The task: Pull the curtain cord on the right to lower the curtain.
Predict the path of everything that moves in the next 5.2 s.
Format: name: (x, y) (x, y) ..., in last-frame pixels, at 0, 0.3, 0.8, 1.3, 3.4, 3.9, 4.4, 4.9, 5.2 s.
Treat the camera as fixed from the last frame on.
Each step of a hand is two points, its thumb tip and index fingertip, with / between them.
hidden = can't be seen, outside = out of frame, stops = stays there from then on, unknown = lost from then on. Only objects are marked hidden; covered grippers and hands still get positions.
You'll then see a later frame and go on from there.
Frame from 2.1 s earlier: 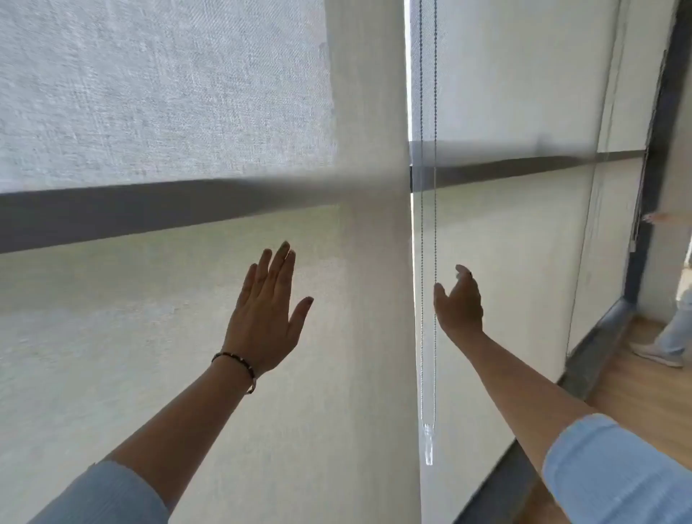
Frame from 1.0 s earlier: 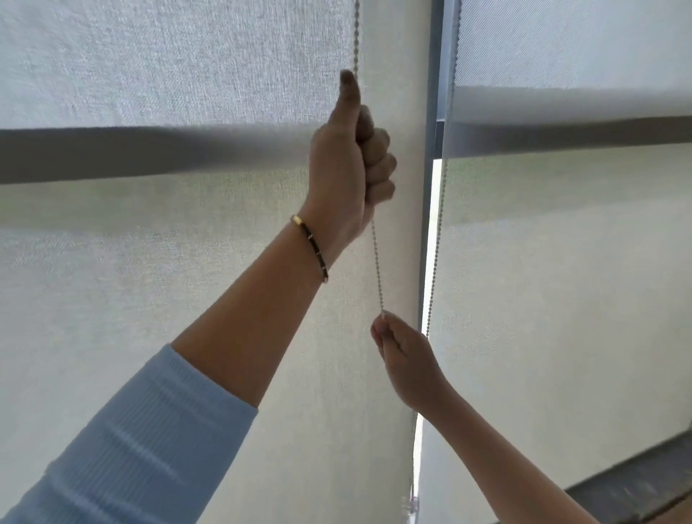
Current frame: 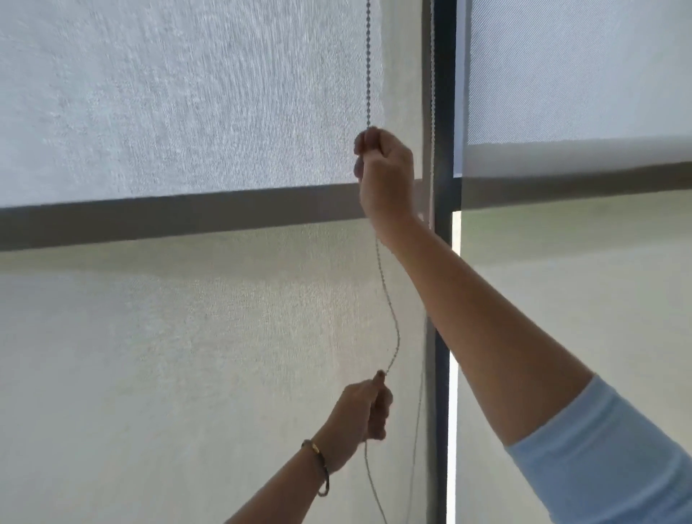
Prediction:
white beaded curtain cord loop: (382, 270) (359, 182) (365, 146) (378, 238) (373, 203) (398, 182) (403, 176) (396, 269) (396, 269)
light grey roller curtain: (211, 259) (199, 227) (195, 180) (207, 229) (209, 223) (212, 206) (218, 212) (218, 220) (216, 206)
left hand: (388, 371)/(387, 411) (324, 102)/(373, 126) (323, 3)/(307, 50) (374, 128)/(371, 169) (387, 332)/(399, 373) (398, 40)/(385, 91) (399, 184)/(388, 222) (399, 400)/(394, 442) (375, 277)/(392, 294)
right hand: (373, 166)/(355, 159) (353, 179)/(343, 194) (467, 107)/(453, 78) (385, 265)/(379, 295) outside outside (402, 104)/(392, 104) (397, 345)/(390, 359) (393, 399)/(391, 409)

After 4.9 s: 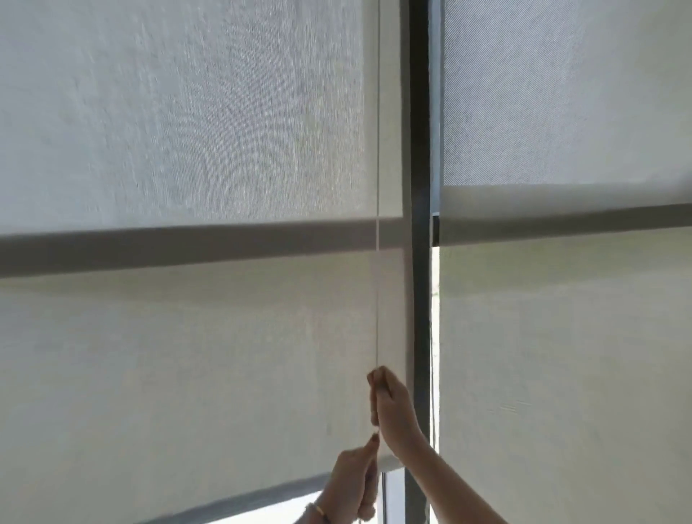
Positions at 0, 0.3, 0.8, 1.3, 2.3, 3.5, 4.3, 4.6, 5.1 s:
white beaded curtain cord loop: (377, 303) (378, 301) (355, 274) (353, 305) (380, 293) (376, 319) (379, 314) (383, 313) (388, 312)
light grey roller curtain: (200, 248) (201, 234) (208, 204) (195, 203) (189, 146) (207, 160) (197, 154) (197, 137) (185, 126)
left hand: (380, 436)/(375, 482) (357, 311)/(373, 328) (355, 67)/(348, 109) (339, 203)/(336, 247) (380, 415)/(362, 462) (383, 445)/(366, 489) (379, 298)/(391, 343) (382, 308)/(376, 335) (380, 316)/(370, 351)
right hand: (378, 379)/(371, 394) (374, 435)/(372, 446) (351, 475)/(346, 491) (404, 281)/(382, 273) (383, 183)/(377, 192) (380, 225)/(374, 246) (379, 222)/(373, 242) (381, 238)/(379, 248) (388, 231)/(380, 253)

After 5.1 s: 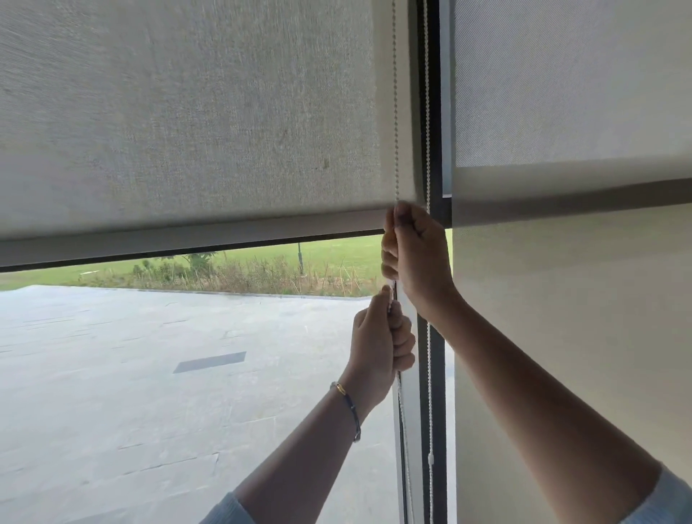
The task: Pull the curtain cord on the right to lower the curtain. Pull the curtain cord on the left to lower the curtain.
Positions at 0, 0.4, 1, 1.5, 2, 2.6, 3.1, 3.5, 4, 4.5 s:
white beaded curtain cord loop: (396, 286) (376, 260) (374, 248) (376, 247) (414, 208) hidden hidden hidden hidden hidden
left hand: (391, 294)/(382, 326) (374, 287)/(367, 333) (371, 264)/(368, 312) (376, 261)/(369, 309) (221, 285)/(195, 240) unknown
right hand: (397, 212)/(388, 233) (405, 201)/(406, 205) (422, 229)/(407, 252) (422, 234)/(406, 250) (278, 256)/(285, 217) outside unknown

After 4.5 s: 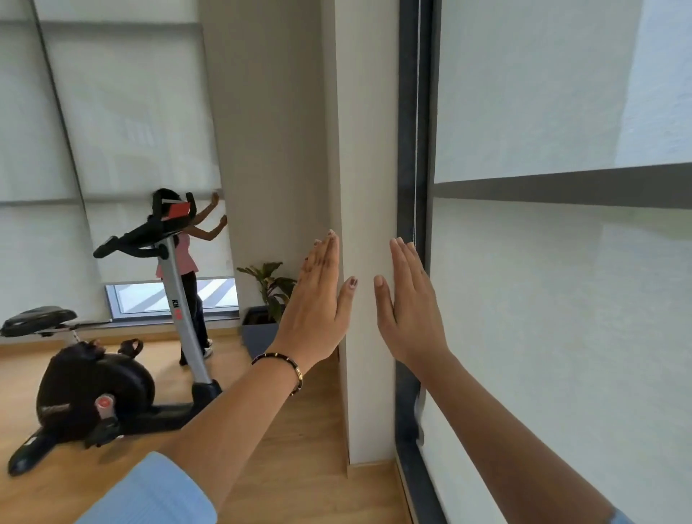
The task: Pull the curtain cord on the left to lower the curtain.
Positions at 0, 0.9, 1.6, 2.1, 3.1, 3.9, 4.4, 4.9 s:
white beaded curtain cord loop: (416, 173) (416, 173) (392, 219) (377, 229) (349, 236) (348, 227) (346, 222) (355, 202)
light grey roller curtain: (562, 248) (562, 248) (562, 248) (562, 248) (359, 232) (340, 222) (337, 213) (324, 201)
left hand: (354, 279)/(334, 235) (362, 234)/(362, 220) (393, 227)/(399, 227) (381, 192)/(378, 206) (344, 260)/(337, 271) (341, 182)/(347, 194) (337, 147)/(329, 158) (332, 200)/(325, 213)
right hand: (378, 277)/(391, 242) (393, 242)/(401, 232) (411, 254)/(407, 258) (386, 270)/(377, 272) (351, 206)/(356, 207) (344, 237)/(332, 239) (344, 295)/(334, 295) (344, 183)/(347, 180)

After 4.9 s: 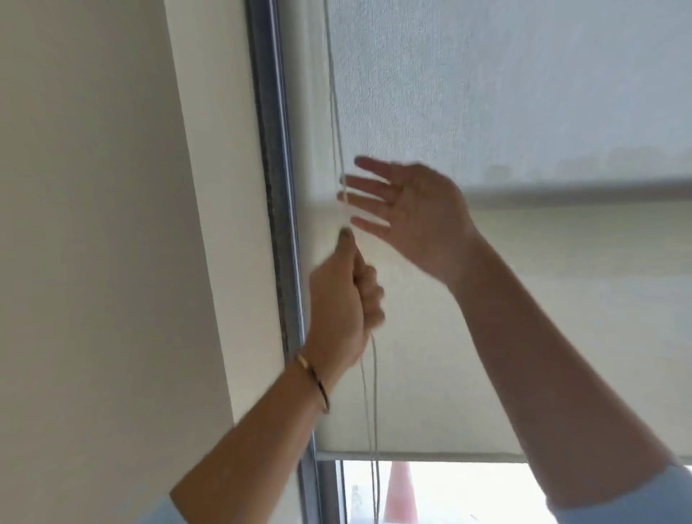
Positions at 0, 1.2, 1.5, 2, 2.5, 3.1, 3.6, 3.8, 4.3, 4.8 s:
white beaded curtain cord loop: (348, 232) (321, 239) (326, 268) (339, 281) (355, 259) (351, 250) (425, 248) (442, 221) (488, 208) (482, 219)
light grey roller curtain: (497, 227) (510, 176) (502, 169) (504, 151) (507, 132) (527, 109) (560, 86) (570, 65) (527, 63) (529, 58)
left hand: (348, 230)/(352, 279) (326, 240)/(328, 282) (333, 284)/(337, 323) (357, 400)/(348, 443) (367, 425)/(387, 466) (331, 96)/(331, 142) (405, 119)/(401, 178) (438, 155)/(436, 210) (485, 147)/(485, 207) (482, 166)/(478, 226)
right hand: (393, 175)/(355, 171) (365, 359)/(367, 393) (392, 264)/(360, 282) (331, 174)/(312, 195) (356, 268)/(364, 312) (359, 342)/(370, 393) (439, 240)/(403, 289) (469, 232)/(448, 292) (498, 289)/(537, 319) (490, 309)/(527, 333)

